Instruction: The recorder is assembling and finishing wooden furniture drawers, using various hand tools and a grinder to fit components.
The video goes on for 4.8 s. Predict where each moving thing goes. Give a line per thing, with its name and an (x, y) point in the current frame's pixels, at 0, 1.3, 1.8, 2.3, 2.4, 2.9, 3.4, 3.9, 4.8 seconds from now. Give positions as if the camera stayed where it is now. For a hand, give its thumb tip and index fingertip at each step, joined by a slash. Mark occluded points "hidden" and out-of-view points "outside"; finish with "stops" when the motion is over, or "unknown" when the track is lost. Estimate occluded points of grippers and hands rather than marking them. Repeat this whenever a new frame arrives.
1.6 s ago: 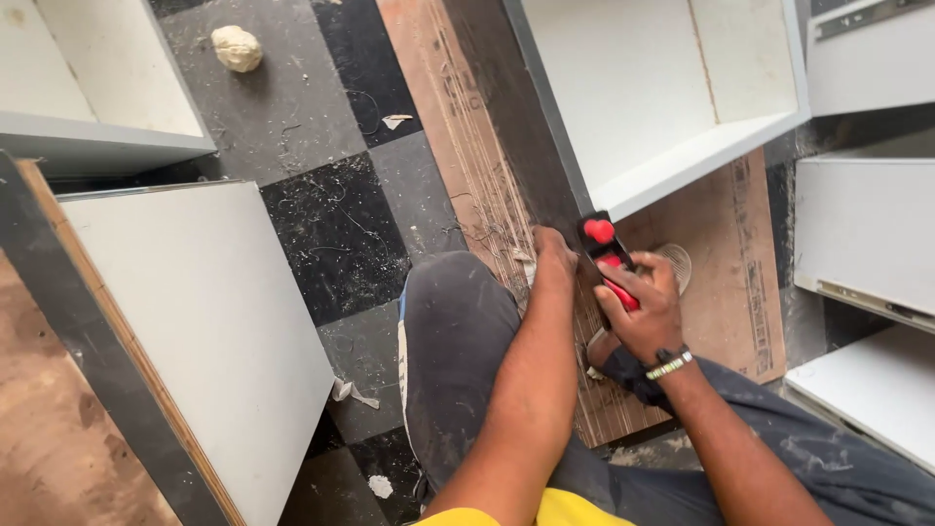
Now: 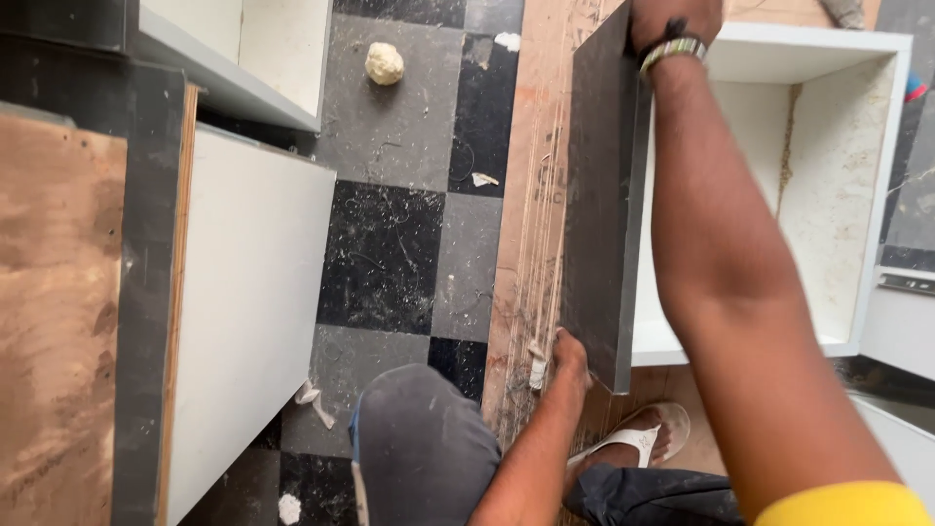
black hand plane with red knobs: hidden (628, 302) (653, 57) (649, 133) (648, 148) (623, 409) (627, 259) (636, 32) (608, 429)
white drawer with dark grey front: (730, 197) (712, 219) (721, 204) (722, 210) (719, 207) (694, 270) (705, 234) (717, 217) (697, 280)
left hand: (558, 330)/(578, 339) (557, 330)/(585, 334) (556, 331)/(576, 345) (554, 324)/(573, 336) (557, 324)/(579, 334) (551, 333)/(575, 333) (550, 330)/(578, 330) (545, 337)/(566, 346) (539, 332)/(567, 338)
right hand: outside/(665, 1) (607, 326)/(620, 315) (629, 49)/(646, 51) unknown

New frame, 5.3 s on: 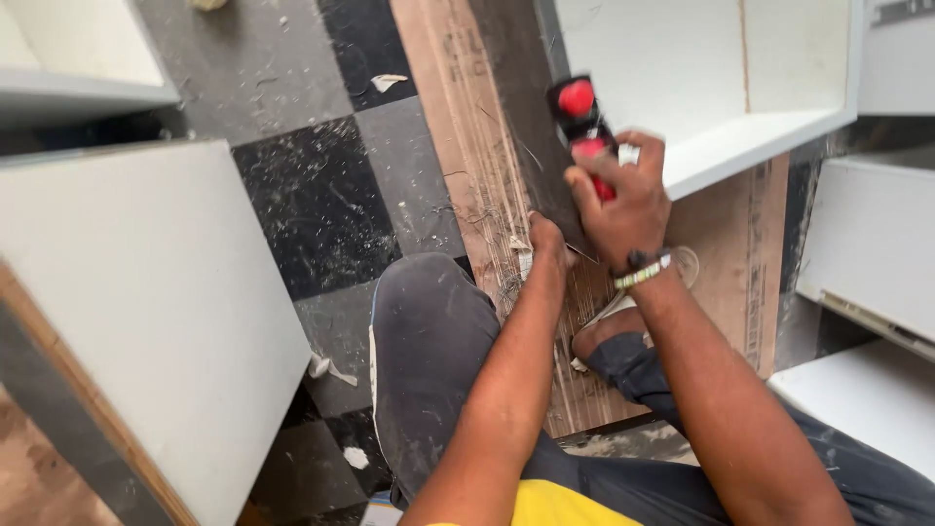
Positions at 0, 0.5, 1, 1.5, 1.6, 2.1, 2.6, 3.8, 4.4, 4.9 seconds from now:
black hand plane with red knobs: (586, 137) outside (571, 93) (602, 223) (613, 288) (573, 186) outside (600, 287) (559, 181) outside
white drawer with dark grey front: (679, 66) (674, 3) outside (669, 29) (667, 44) (656, 34) outside (660, 77) (653, 48) (655, 13)
left hand: (532, 209)/(562, 201) (529, 216)/(557, 217) (524, 207)/(551, 200) (527, 202)/(555, 192) (526, 201)/(555, 191) (521, 207)/(551, 199) (519, 215)/(544, 213) (518, 206)/(543, 196) (515, 215)/(545, 207) (515, 221)/(540, 221)
right hand: (569, 182)/(579, 161) outside outside (589, 249)/(597, 229) (596, 309)/(604, 289) (559, 222)/(568, 203) outside (586, 311)/(597, 298) (546, 221)/(556, 203) (477, 16)/(491, 1)

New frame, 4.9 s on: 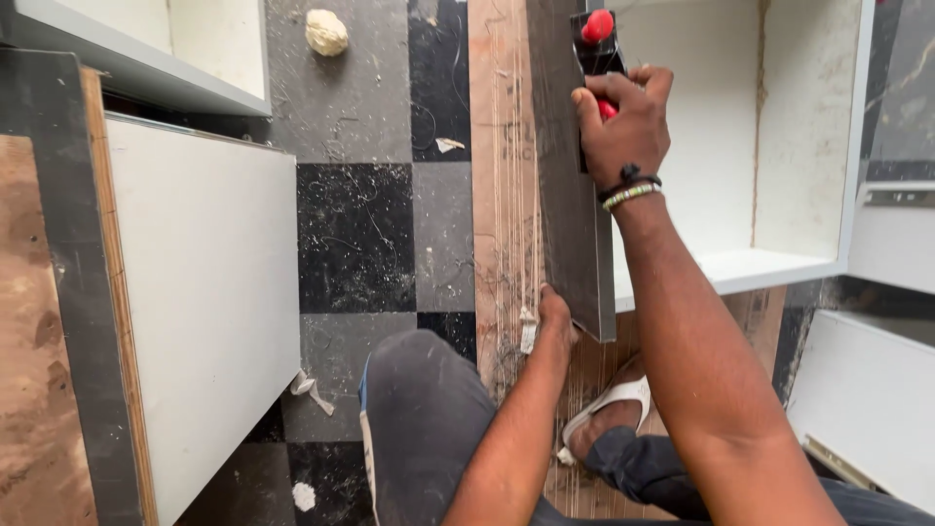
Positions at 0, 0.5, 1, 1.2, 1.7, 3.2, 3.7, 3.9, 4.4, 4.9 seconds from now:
black hand plane with red knobs: (599, 66) outside (605, 107) (607, 158) (614, 359) outside (648, 17) (673, 28) (744, 59) (647, 305)
white drawer with dark grey front: (701, 139) (710, 127) (704, 128) (700, 153) (698, 185) (703, 120) (699, 80) (703, 73) (688, 98) (680, 158)
left hand: (543, 284)/(564, 290) (544, 288)/(566, 293) (543, 284)/(565, 289) (544, 287)/(568, 290) (540, 280)/(569, 278) (540, 279)/(562, 287) (534, 256)/(557, 264) (530, 250)/(551, 256) (526, 269)/(553, 268) (529, 257)/(554, 255)
right hand: (577, 94)/(590, 87) outside unknown

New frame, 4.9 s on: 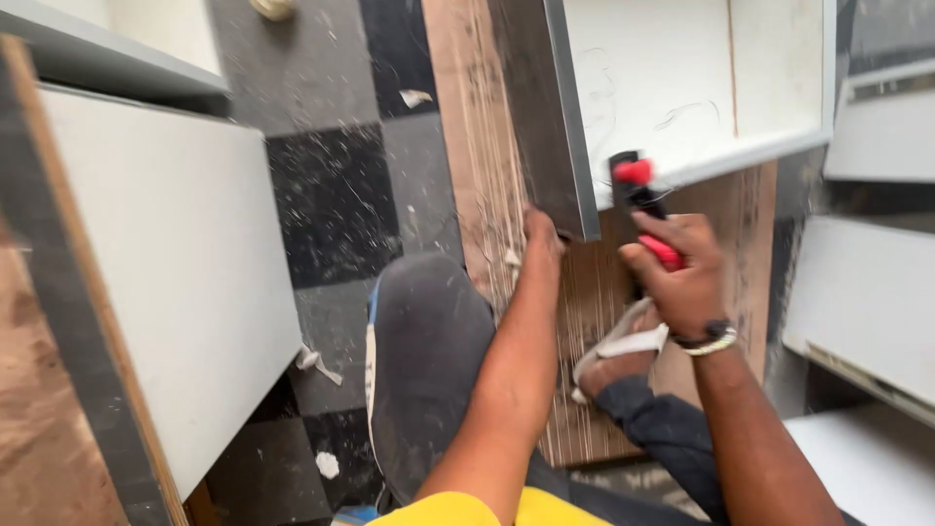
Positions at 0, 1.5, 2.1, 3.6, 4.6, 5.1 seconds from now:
black hand plane with red knobs: (644, 212) (579, 162) (594, 247) (573, 157) (588, 197) (566, 119)
right hand: (626, 253)/(644, 218) (565, 193)/(576, 172) (583, 275)/(592, 254) (562, 187)/(571, 169) (578, 228)/(588, 208) (556, 152)/(565, 132)

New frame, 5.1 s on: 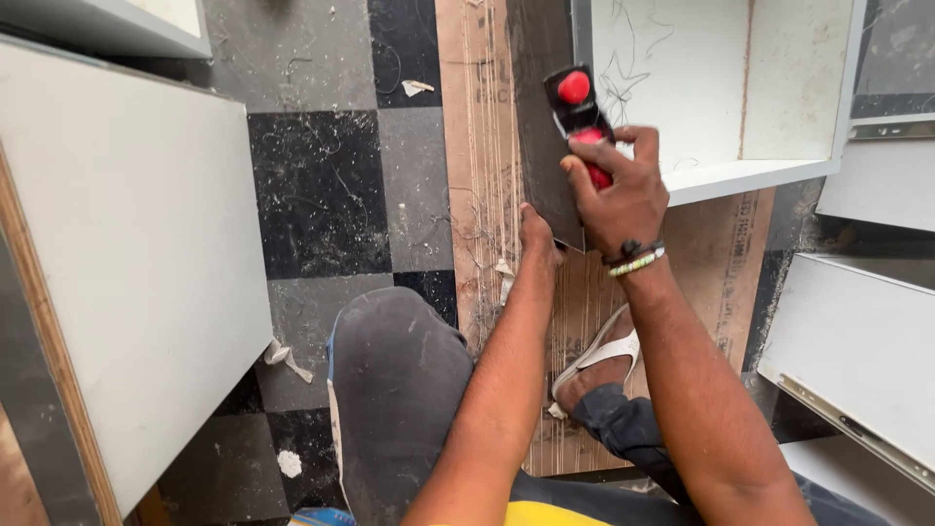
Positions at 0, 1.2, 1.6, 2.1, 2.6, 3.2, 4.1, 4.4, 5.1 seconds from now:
black hand plane with red knobs: (581, 126) outside outside hidden hidden outside (731, 18) (674, 101) outside
white drawer with dark grey front: (679, 88) (684, 69) (689, 52) (694, 30) (683, 5) (714, 12) (759, 59) (713, 55) (724, 54)
left hand: (522, 201)/(548, 200) (520, 206)/(545, 210) (523, 211)/(549, 211) (523, 210)/(547, 214) (522, 198)/(550, 201) (573, 224)/(596, 221) outside outside outside
right hand: (566, 161)/(578, 140) outside outside unknown

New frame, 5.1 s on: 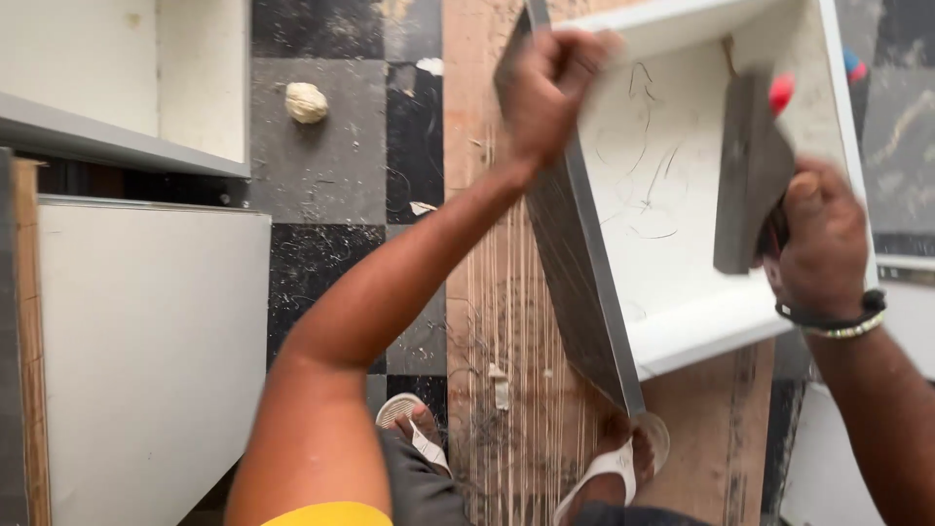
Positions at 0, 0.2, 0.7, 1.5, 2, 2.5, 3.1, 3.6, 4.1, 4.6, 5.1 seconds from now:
black hand plane with red knobs: (754, 168) (717, 121) (702, 281) (506, 127) (466, 171) (455, 148) (449, 149) (415, 164) (538, 241) (754, 377) (716, 443)
white drawer with dark grey front: (687, 183) (687, 183) (687, 183) (687, 183) (685, 187) (649, 188) (649, 210) (680, 234) (714, 298) stops
left hand: (607, 58)/(592, 46) (725, 199)/(705, 167) (701, 362)/(673, 335) (498, 192)/(462, 135) (454, 208)/(441, 169) (450, 186)/(439, 157) (446, 188)/(432, 160) (421, 197)/(396, 176) unknown
right hand: (797, 182)/(770, 170) (732, 209)/(737, 155) (694, 338)/(678, 277) (630, 445)/(619, 384) (566, 99)/(590, 42) (558, 91)/(555, 62) (551, 151)/(574, 105) (594, 377)/(618, 305) (648, 474)/(637, 421) (711, 422)/(698, 359) (722, 475)/(715, 415)

